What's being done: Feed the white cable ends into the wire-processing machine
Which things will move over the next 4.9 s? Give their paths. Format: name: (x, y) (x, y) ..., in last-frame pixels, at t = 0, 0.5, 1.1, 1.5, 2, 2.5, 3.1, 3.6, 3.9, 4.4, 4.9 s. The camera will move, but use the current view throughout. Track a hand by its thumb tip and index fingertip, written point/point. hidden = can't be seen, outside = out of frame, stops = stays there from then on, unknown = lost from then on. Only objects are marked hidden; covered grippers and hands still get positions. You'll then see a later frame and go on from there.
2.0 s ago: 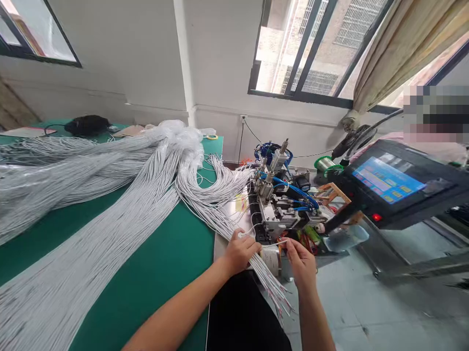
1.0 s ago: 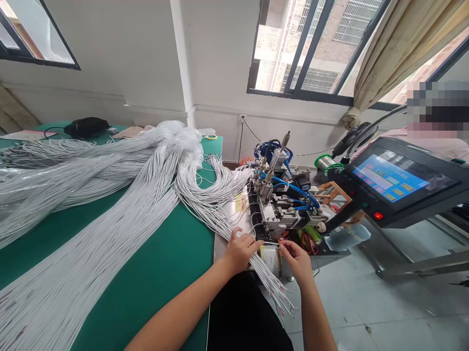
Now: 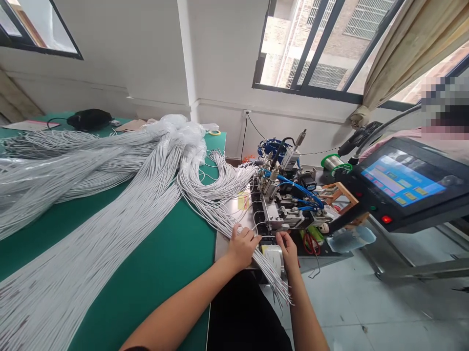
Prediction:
white cable: hidden hidden hidden hidden hidden hidden (273, 259) (276, 249) (275, 243) (270, 240) (267, 236)
left hand: (252, 246)/(260, 237) (252, 247)/(261, 237) (256, 246)/(268, 236) (257, 245)/(272, 237) (252, 245)/(268, 237) (249, 247)/(261, 242) (255, 248)/(265, 246) (257, 249)/(267, 244) (258, 248)/(264, 244) (254, 242)/(260, 240) (251, 239)/(258, 236)
right hand: (277, 235)/(276, 240) (275, 233)/(277, 241) (276, 233)/(279, 243) (278, 233)/(277, 243) (288, 242)/(286, 251) (288, 276)/(290, 287) (280, 268)/(281, 276) (284, 253)/(285, 258) (286, 238)/(282, 237) (286, 235)/(279, 234) (277, 235)/(276, 240)

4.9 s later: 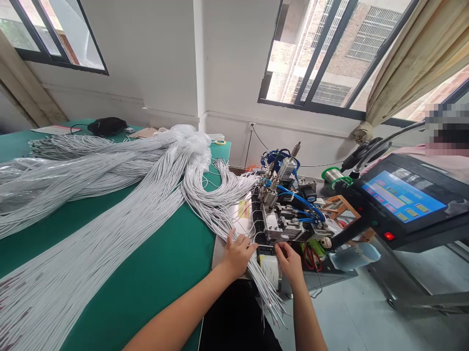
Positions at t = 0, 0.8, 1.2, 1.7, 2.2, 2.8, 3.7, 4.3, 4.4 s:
white cable: hidden hidden hidden (260, 274) (261, 271) (266, 249) (263, 253) (267, 247) (267, 247)
right hand: (275, 246)/(275, 251) (274, 245)/(276, 252) (278, 250)/(278, 257) (266, 281)/(268, 286) (265, 279)/(268, 286) (279, 252)/(276, 255) (274, 253)/(269, 251) (275, 247)/(273, 252) (275, 247)/(274, 252)

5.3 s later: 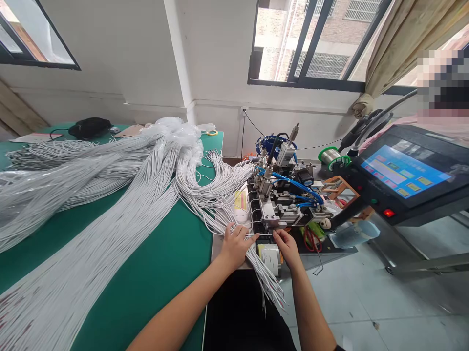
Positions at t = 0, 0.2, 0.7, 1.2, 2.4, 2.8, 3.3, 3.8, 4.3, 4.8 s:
left hand: (246, 242)/(259, 235) (246, 242)/(259, 235) (245, 242)/(258, 235) (245, 242)/(256, 236) (251, 247)/(258, 245) (250, 247)/(259, 244) (252, 249)/(258, 247) stops
right hand: (274, 233)/(275, 240) (273, 233)/(275, 240) (273, 233)/(277, 241) (272, 233)/(276, 241) (268, 255)/(263, 249) (277, 243)/(273, 241) (277, 244)/(273, 242) (280, 241)/(275, 238) (280, 246)/(275, 243) (282, 241)/(278, 238)

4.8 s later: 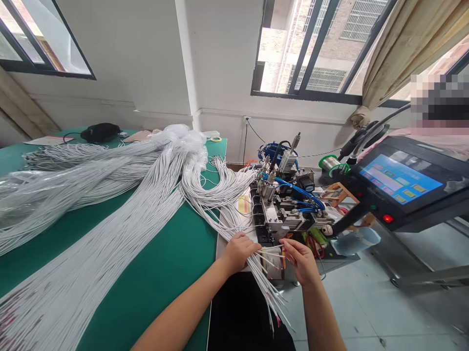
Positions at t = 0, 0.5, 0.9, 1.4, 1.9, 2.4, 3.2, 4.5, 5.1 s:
left hand: (254, 250)/(259, 249) (257, 251)/(256, 252) (255, 249)/(254, 251) (254, 249)/(253, 253) (252, 249)/(265, 240) (253, 251)/(266, 239) (256, 250)/(272, 238) (257, 253)/(267, 244) (256, 253)/(267, 247)
right hand: (285, 243)/(280, 241) (282, 256)/(278, 256) (277, 242)/(275, 239) (278, 239)/(278, 245) (278, 237)/(277, 243) (276, 236)/(277, 244) (276, 237)/(278, 245) (286, 248)/(283, 243) (285, 242)/(280, 239)

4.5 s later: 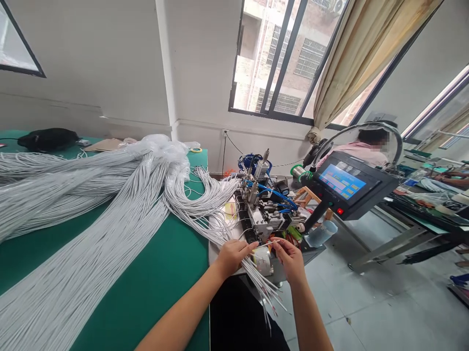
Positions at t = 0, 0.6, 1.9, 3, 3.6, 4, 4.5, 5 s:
white cable: (264, 245) (262, 244) (261, 243) (255, 240) hidden hidden hidden hidden
white cable: hidden hidden hidden hidden (259, 254) (259, 243) stops
left hand: (250, 253)/(258, 243) (248, 253)/(256, 246) (242, 255)/(254, 245) (242, 250)/(250, 242) (244, 246)/(251, 246) (247, 244)/(249, 248) (241, 246)/(245, 251) (242, 248)/(252, 245)
right hand: (273, 244)/(270, 240) (272, 239)/(266, 238) (267, 238)/(264, 240) (264, 238)/(266, 246) (267, 259)/(268, 263) (269, 238)/(267, 242) (267, 236)/(262, 237) (265, 240)/(264, 243)

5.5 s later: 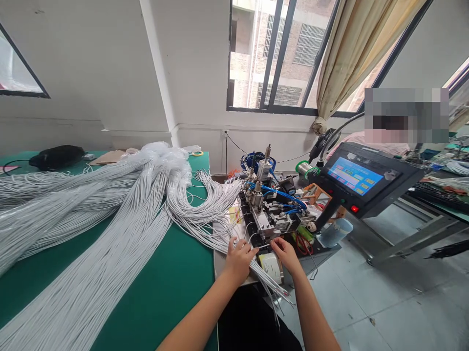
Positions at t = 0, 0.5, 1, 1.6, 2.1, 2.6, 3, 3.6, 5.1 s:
right hand: (270, 242)/(272, 248) (270, 242)/(273, 249) (269, 243)/(273, 249) (273, 243)/(274, 249) (275, 242)/(275, 249) (273, 243)/(274, 250) (272, 242)/(272, 249) (266, 254)/(263, 252) (275, 245)/(270, 244)

